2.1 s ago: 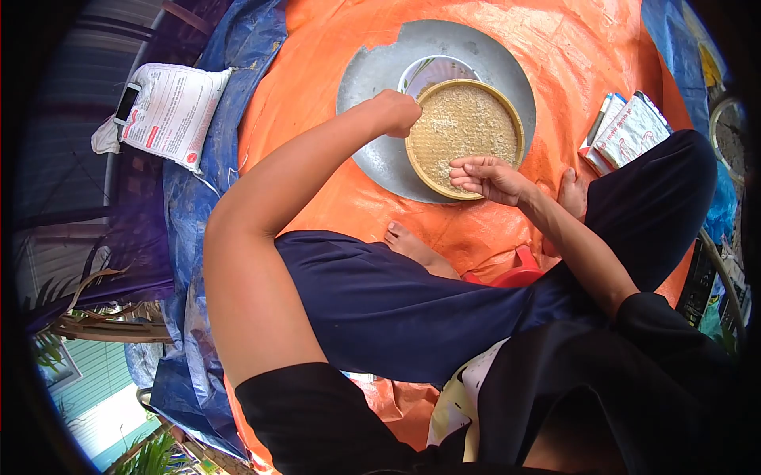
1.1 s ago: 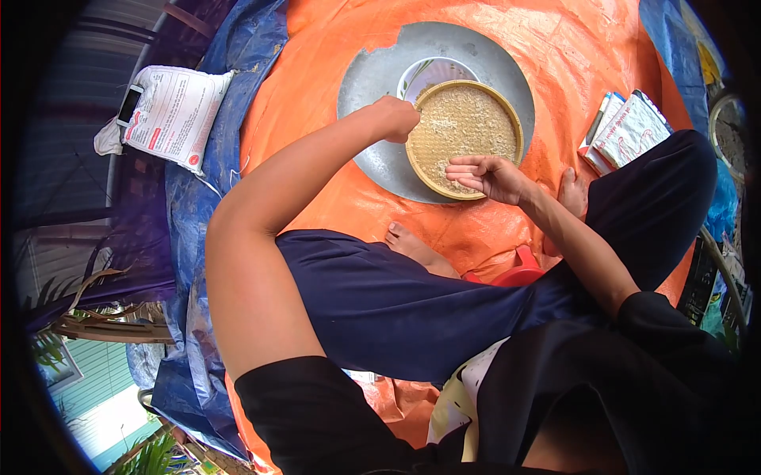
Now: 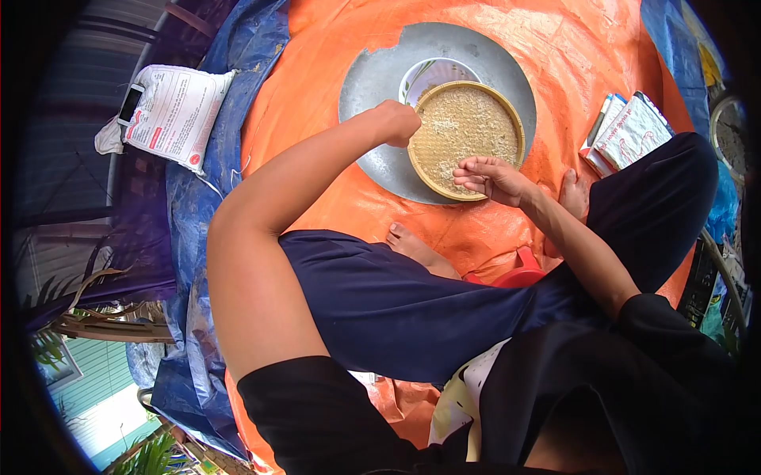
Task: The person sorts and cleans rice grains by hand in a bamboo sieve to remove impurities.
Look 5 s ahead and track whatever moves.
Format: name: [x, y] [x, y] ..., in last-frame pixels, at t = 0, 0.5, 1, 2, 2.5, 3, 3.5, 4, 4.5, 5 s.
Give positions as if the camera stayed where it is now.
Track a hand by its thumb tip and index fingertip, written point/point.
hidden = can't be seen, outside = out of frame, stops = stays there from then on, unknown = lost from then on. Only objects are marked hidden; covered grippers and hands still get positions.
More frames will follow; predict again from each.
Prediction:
left hand: [398, 135]/[398, 133] [401, 139]/[400, 135] [402, 141]/[400, 136] [362, 112]/[360, 110] [382, 122]/[380, 119] [397, 148]/[397, 142] [440, 139]/[440, 137] [448, 107]/[450, 98] [464, 97]/[465, 93] [459, 94]/[455, 93]
right hand: [471, 162]/[459, 165] [475, 154]/[465, 166] [476, 154]/[461, 166] [423, 62]/[426, 69] [439, 77]/[429, 74] [478, 135]/[467, 125] [487, 170]/[474, 173] [460, 193]/[453, 199] [467, 178]/[460, 183] [468, 174]/[460, 182]

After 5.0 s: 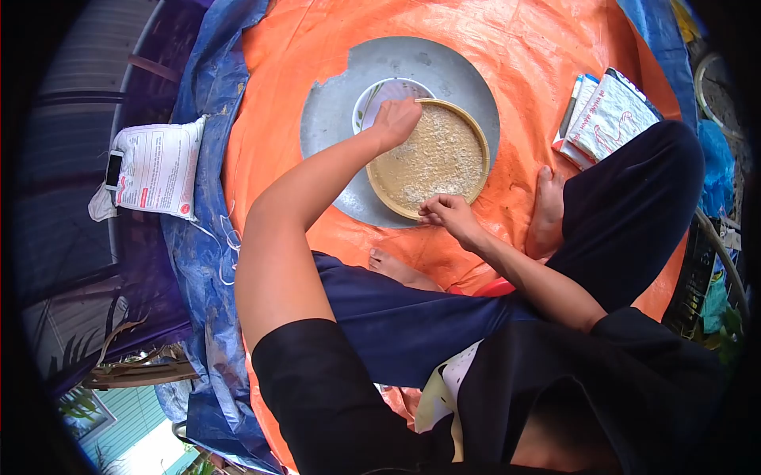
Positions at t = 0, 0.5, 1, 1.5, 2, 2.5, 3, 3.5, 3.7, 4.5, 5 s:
left hand: [410, 116]/[407, 114] [408, 123]/[409, 122] [409, 129]/[415, 122] [406, 144]/[414, 127] [409, 145]/[416, 129] [408, 154]/[410, 148] [396, 142]/[398, 137] [414, 140]/[412, 135] [417, 132]/[415, 130] [419, 145]/[415, 143] [414, 131]/[412, 129]
right hand: [428, 201]/[422, 208] [428, 201]/[422, 207] [428, 198]/[423, 203] [426, 197]/[422, 202] [426, 196]/[423, 202] [424, 198]/[421, 204] [436, 183]/[431, 187] [436, 181]/[432, 186] [438, 178]/[433, 182] [453, 161]/[443, 166] [460, 161]/[441, 168]

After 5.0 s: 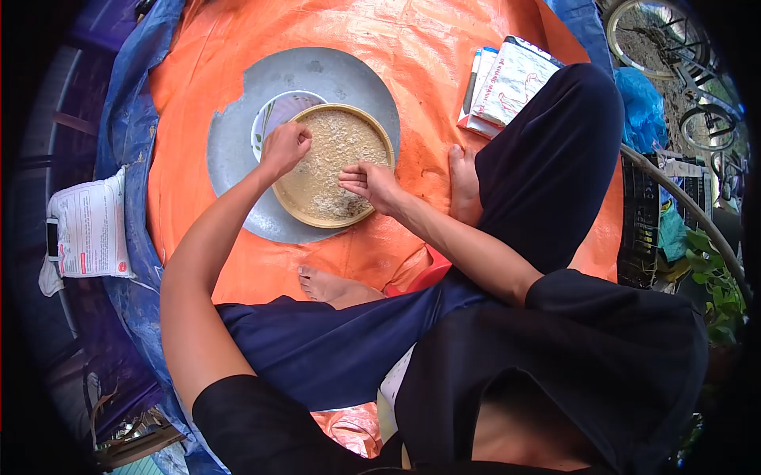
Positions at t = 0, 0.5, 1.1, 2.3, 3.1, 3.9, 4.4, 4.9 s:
left hand: [310, 140]/[308, 138] [316, 137]/[316, 138] [317, 144]/[312, 141] [302, 131]/[299, 127] [302, 126]/[301, 127] [294, 124]/[294, 129] [319, 119]/[313, 125] [297, 160]/[293, 157]
right hand: [361, 159]/[344, 171] [353, 164]/[341, 173] [353, 162]/[341, 171] [349, 164]/[335, 167] [342, 166]/[332, 171] [334, 99]/[323, 113] [335, 113]/[325, 139] [342, 136]/[344, 155]

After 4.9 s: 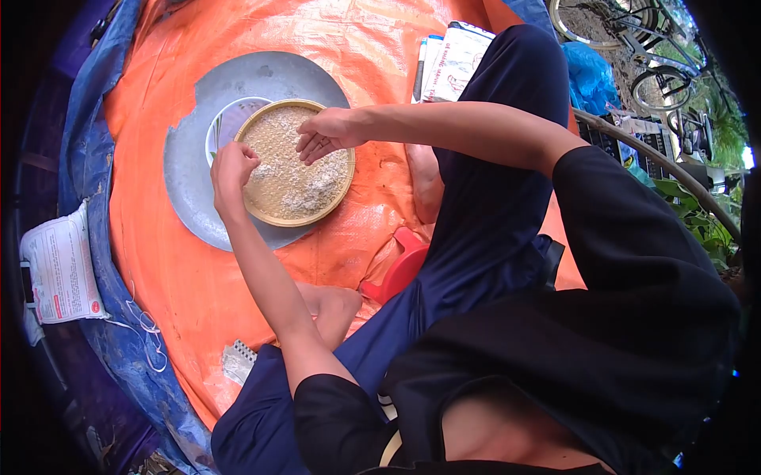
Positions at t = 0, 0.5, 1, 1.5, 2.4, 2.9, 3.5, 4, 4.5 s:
left hand: [254, 162]/[250, 160] [262, 172]/[259, 166] [254, 171]/[255, 167] [258, 166]/[260, 168] [243, 172]/[238, 177] [258, 175]/[250, 176] [258, 159]/[260, 160] [263, 164]/[263, 164] [291, 131]/[285, 119]
right hand: [298, 131]/[300, 150] [297, 124]/[299, 146] [297, 125]/[297, 147] [301, 123]/[300, 146] [297, 129]/[300, 150] [295, 131]/[298, 152] [295, 129]/[297, 151] [301, 129]/[301, 151] [311, 113]/[304, 141]

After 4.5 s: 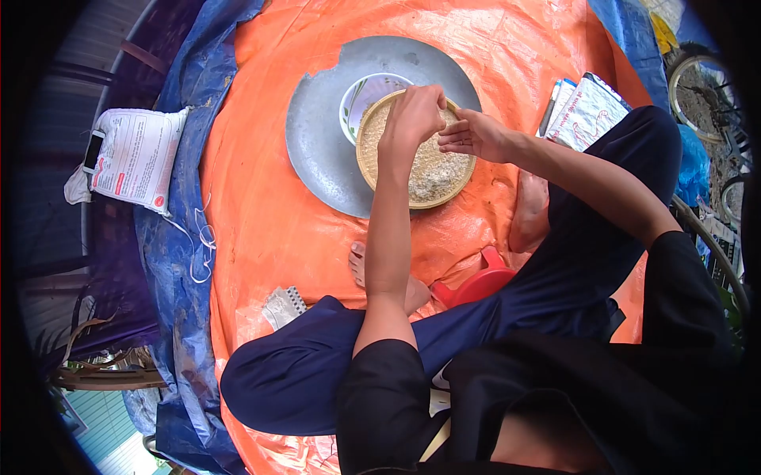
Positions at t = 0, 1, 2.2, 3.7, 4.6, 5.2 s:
left hand: [436, 119]/[434, 107] [400, 129]/[400, 130] [406, 131]/[401, 135] [417, 133]/[411, 128] [417, 106]/[411, 97] [432, 113]/[432, 110]
right hand: [456, 111]/[441, 133] [448, 123]/[440, 141] [450, 121]/[443, 138] [449, 120]/[443, 139] [470, 123]/[462, 136] [462, 124]/[454, 139]

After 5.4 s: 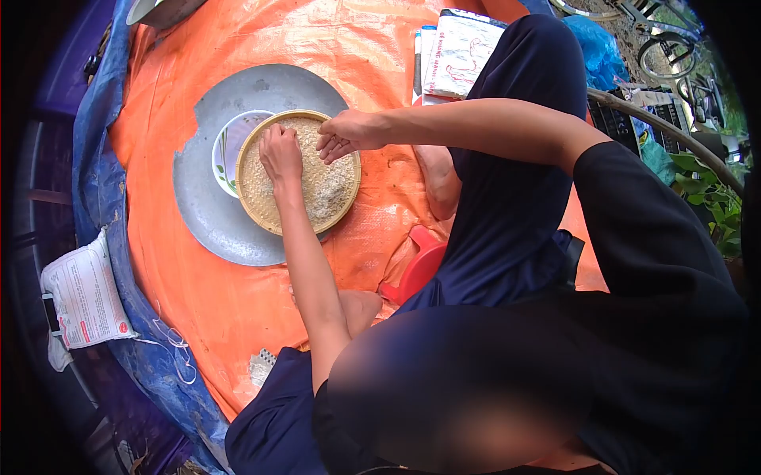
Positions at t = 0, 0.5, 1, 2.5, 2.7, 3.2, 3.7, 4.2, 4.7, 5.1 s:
left hand: [293, 135]/[293, 134] [280, 137]/[279, 137] [280, 140]/[273, 135] [287, 145]/[288, 143] [287, 146]/[287, 144] [270, 125]/[267, 124] [291, 122]/[284, 115] [267, 140]/[262, 138] [278, 132]/[272, 125] [286, 132]/[277, 124]

